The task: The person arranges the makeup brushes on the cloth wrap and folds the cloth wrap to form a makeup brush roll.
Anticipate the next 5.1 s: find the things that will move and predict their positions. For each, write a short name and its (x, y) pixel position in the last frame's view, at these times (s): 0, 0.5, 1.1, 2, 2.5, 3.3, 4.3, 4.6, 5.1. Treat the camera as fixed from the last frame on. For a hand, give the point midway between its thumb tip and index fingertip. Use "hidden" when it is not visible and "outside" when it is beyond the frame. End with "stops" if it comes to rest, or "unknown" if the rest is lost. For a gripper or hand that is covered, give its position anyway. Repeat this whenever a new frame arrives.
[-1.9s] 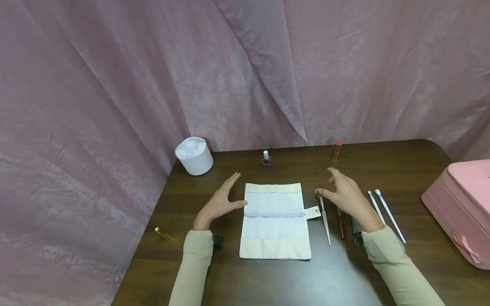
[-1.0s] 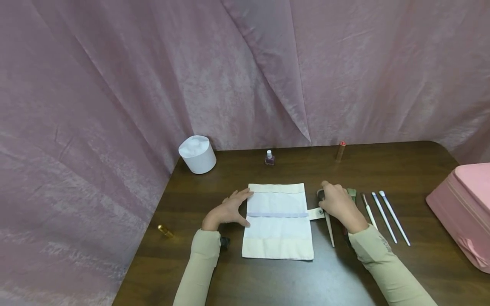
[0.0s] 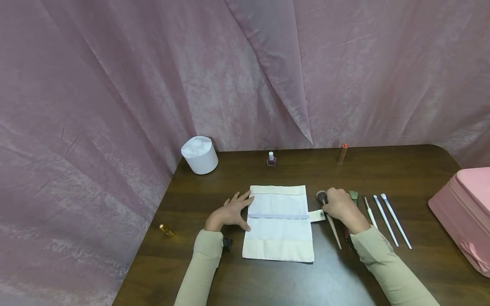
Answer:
beige-handled powder brush: (331, 221) (331, 210) (315, 196) (281, 185) (274, 183) (264, 192) (260, 203) (258, 209) (257, 214)
right hand: (324, 206) (323, 195) (311, 179) (281, 174) (276, 174) (265, 183) (262, 191) (260, 196) (257, 205)

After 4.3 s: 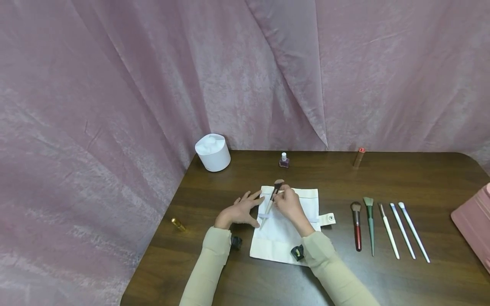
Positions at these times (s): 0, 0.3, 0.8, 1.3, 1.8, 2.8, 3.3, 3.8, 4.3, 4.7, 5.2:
beige-handled powder brush: (270, 204) (268, 209) (267, 214) (266, 217) stops
right hand: (273, 192) (271, 196) (267, 205) (265, 210) (267, 207) (263, 212) (261, 213) (277, 199) (307, 191) (326, 192) (346, 200)

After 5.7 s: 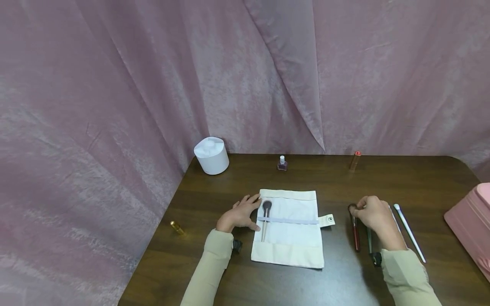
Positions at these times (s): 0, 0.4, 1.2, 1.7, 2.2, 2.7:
red-handled makeup brush: (354, 227) (355, 228) (353, 222) (347, 207) (338, 194) (323, 188)
right hand: (352, 210) (353, 215) (347, 213) (342, 196) (337, 182) (324, 180)

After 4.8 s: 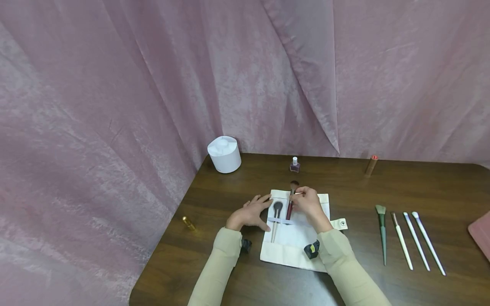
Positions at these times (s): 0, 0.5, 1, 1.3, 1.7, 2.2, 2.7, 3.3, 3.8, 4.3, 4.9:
red-handled makeup brush: (291, 202) (290, 209) (288, 214) (288, 219) (286, 223) stops
green makeup brush: (383, 235) (383, 235) (383, 235) (383, 235) (383, 235) (383, 235) (383, 235) (383, 235) (383, 235) (381, 230) (378, 225)
right hand: (290, 195) (289, 202) (287, 204) (288, 208) (288, 211) (288, 215) (291, 210) (307, 199) (331, 203) (361, 210) (372, 216)

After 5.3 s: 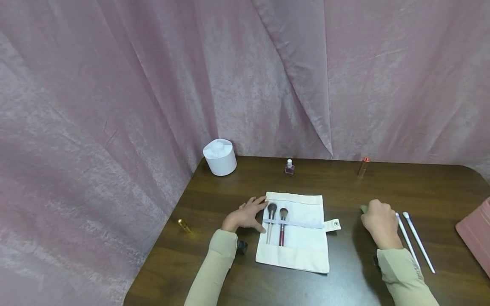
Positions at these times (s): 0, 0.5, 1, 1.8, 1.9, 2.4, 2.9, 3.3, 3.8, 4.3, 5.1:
green makeup brush: (370, 226) (358, 224) (349, 212) (326, 190) (321, 189) (308, 190) (303, 196) (300, 204) (298, 210) (296, 216) (294, 223)
right hand: (366, 215) (351, 208) (345, 192) (327, 177) (323, 176) (311, 178) (305, 183) (302, 189) (299, 196) (295, 201) (295, 208)

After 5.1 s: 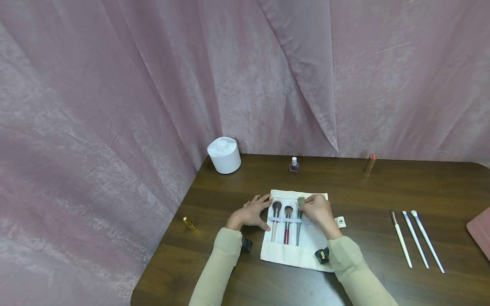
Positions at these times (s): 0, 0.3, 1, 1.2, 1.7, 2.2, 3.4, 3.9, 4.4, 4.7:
thin cream-handled brush: (401, 239) (401, 239) (401, 239) (401, 239) (401, 239) (401, 239) hidden (402, 240) (398, 237) (387, 218)
right hand: (300, 206) (299, 209) (298, 212) (300, 208) (310, 197) (322, 198) (382, 208) (395, 222) (390, 218) (382, 204)

